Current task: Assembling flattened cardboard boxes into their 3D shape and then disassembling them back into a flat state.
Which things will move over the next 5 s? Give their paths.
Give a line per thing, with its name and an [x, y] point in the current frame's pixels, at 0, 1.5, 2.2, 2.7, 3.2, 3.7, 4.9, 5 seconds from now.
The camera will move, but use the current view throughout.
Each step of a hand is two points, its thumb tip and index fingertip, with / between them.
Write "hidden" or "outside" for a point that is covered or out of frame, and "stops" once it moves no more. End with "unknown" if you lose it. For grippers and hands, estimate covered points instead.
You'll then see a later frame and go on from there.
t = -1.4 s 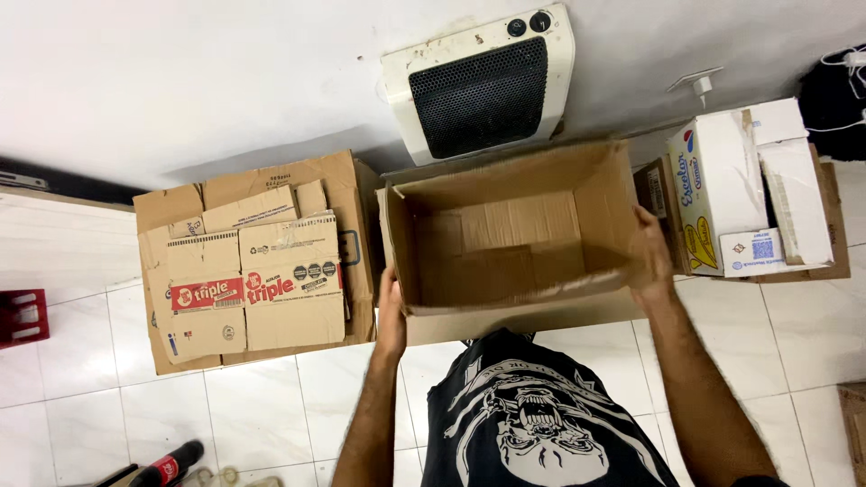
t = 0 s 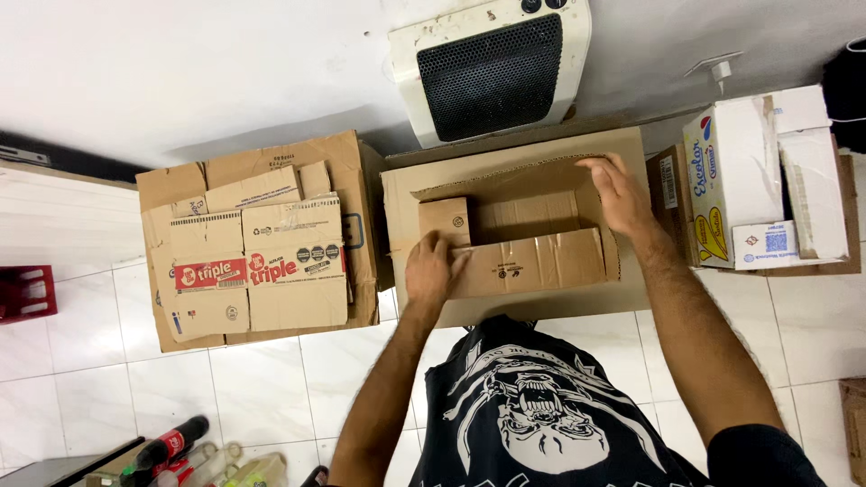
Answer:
brown cardboard box with printed number: [517, 230] [510, 243] [510, 260] [585, 238] outside outside [827, 211] [837, 205]
left hand: [470, 259]/[448, 244] [472, 245]/[428, 215] [453, 275]/[425, 259] [468, 283]/[452, 258] [725, 210]/[692, 150] outside [817, 208]/[815, 188] [834, 210]/[828, 192]
right hand: [595, 166]/[580, 161] [557, 252]/[580, 213] [582, 239]/[606, 227] [772, 274]/[746, 221] outside outside [845, 267]/[840, 281] [841, 267]/[843, 279]

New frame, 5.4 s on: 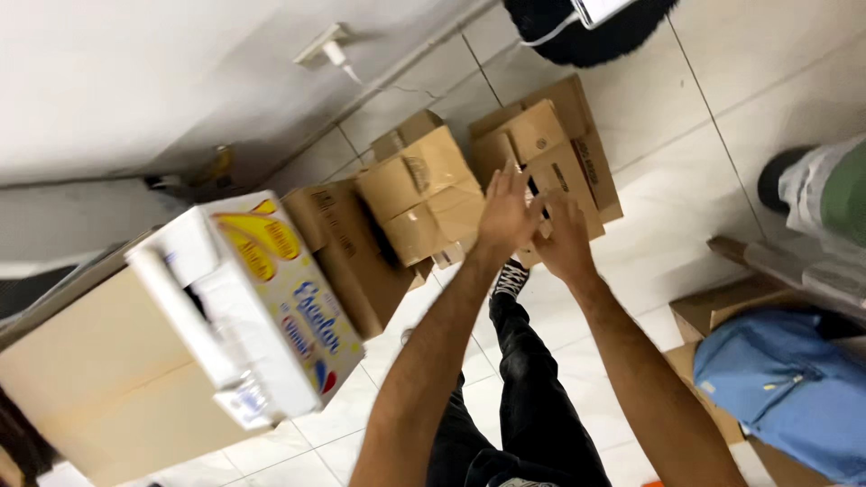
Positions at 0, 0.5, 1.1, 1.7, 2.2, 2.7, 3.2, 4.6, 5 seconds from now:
left hand: [544, 196]/[529, 168] [327, 393]/[299, 334] outside outside outside outside outside outside/[18, 474] outside
right hand: [529, 222]/[541, 190] [350, 336]/[319, 299] outside [3, 472]/outside outside outside outside outside outside

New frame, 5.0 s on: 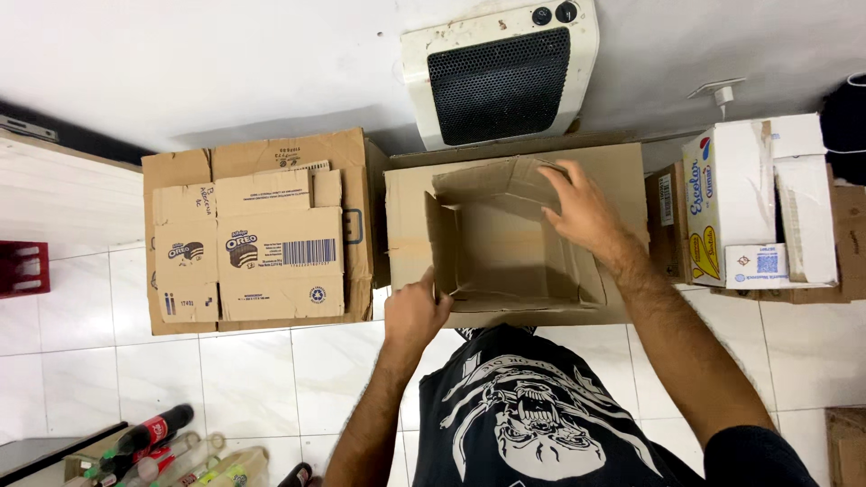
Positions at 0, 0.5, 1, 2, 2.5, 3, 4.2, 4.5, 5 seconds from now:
cardboard box with red Triple logo: [507, 241] [508, 244] [502, 244] [497, 241] [507, 228] [516, 243] [506, 257] stops
left hand: [440, 297]/[431, 271] [507, 328]/[494, 292] [492, 235]/[449, 202] [443, 233]/[427, 215] [443, 235]/[427, 222] [446, 263]/[453, 252] [482, 248]/[453, 224] [444, 242]/[432, 231] [474, 277]/[440, 261]
right hand: [545, 211]/[542, 170] [543, 196]/[540, 173] [533, 201]/[544, 176] [542, 230]/[537, 209] [576, 205]/[583, 187] [583, 240]/[579, 226] [532, 225]/[530, 221] [527, 244]/[527, 238] [554, 265]/[568, 256]

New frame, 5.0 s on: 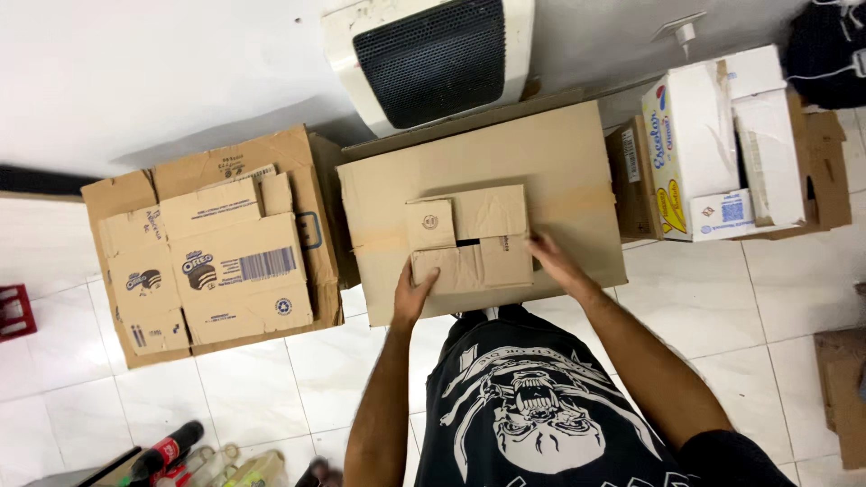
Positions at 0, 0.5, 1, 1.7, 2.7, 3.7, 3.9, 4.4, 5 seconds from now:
cardboard box with red Triple logo: [468, 241] [510, 241] [697, 249] outside [761, 153] [804, 151] stops
Oreo cardboard box: [207, 268] [207, 268] [207, 268] [207, 268] [207, 268] [207, 268] [207, 268] [207, 268] [228, 269]
left hand: [442, 266]/[409, 252] [454, 275]/[425, 251] [601, 282]/[577, 238] outside/[862, 182] [743, 205]/[705, 198] [747, 223]/[693, 202] [608, 300]/[570, 275] [381, 351]/[367, 337] [280, 314]/[270, 325]
right hand: [522, 242]/[538, 229] [563, 277]/[585, 244] [789, 345]/[822, 282] outside [805, 193]/[819, 171] [716, 209]/[709, 173] [603, 279]/[582, 248] [394, 322]/[375, 301] [260, 203]/[253, 172]

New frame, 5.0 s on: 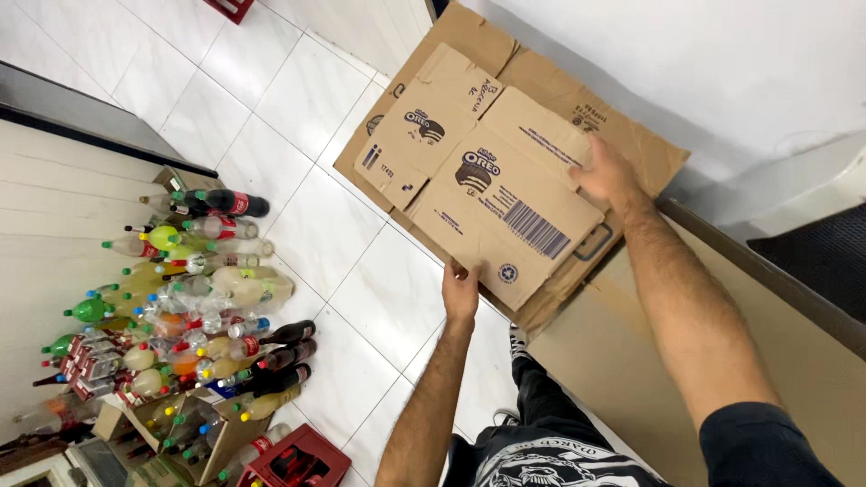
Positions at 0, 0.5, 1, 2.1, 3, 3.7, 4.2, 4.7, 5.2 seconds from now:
Oreo cardboard box: [476, 176] [485, 198] [640, 344] [829, 473] outside outside [775, 449] [755, 438] [759, 439]
left hand: [484, 260]/[457, 251] [465, 286]/[455, 267] [492, 383]/[504, 370] [780, 481]/[745, 349] [689, 442]/[722, 393] [710, 443]/[722, 391] [703, 392]/[717, 345] [685, 351]/[674, 348] [713, 388]/[695, 340]
right hand: [568, 164]/[589, 133] [586, 183]/[591, 170] [818, 444]/[810, 434] outside outside outside outside outside [846, 480]/outside

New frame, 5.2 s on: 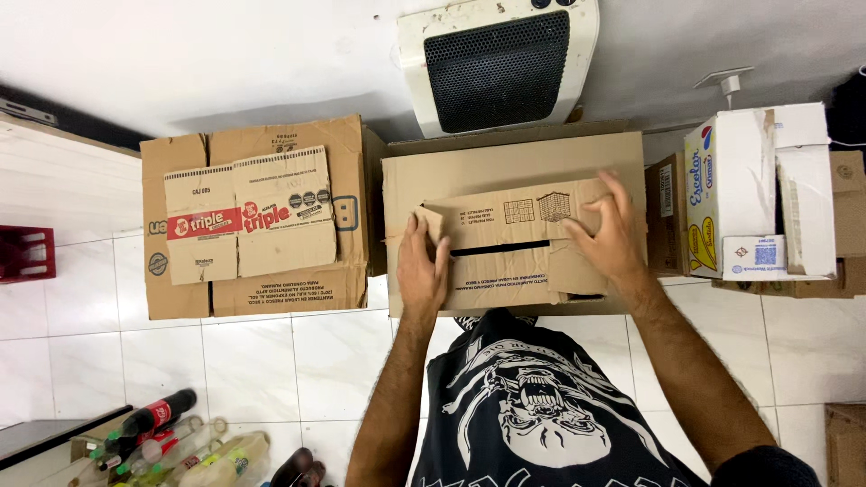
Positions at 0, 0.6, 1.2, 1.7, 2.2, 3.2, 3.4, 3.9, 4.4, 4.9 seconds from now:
Oreo cardboard box: [511, 243] [527, 193] [525, 244] [530, 224] [520, 221] [517, 226] [516, 231] [525, 264] [619, 304] outside
left hand: [449, 240]/[426, 221] [419, 278]/[407, 230] [461, 275]/[433, 238] [495, 290]/[479, 267] [487, 221]/[434, 195] [494, 231]/[458, 196] [464, 235]/[428, 214] [465, 275]/[436, 253] [511, 295]/[498, 250] outside
right hand: [563, 222]/[586, 204] [686, 208]/[663, 182] [605, 229]/[625, 197] [595, 186]/[581, 153] [574, 174]/[612, 154] [565, 211]/[599, 178] [582, 216]/[602, 205] [627, 270]/[618, 254] [776, 415]/[734, 350] outside

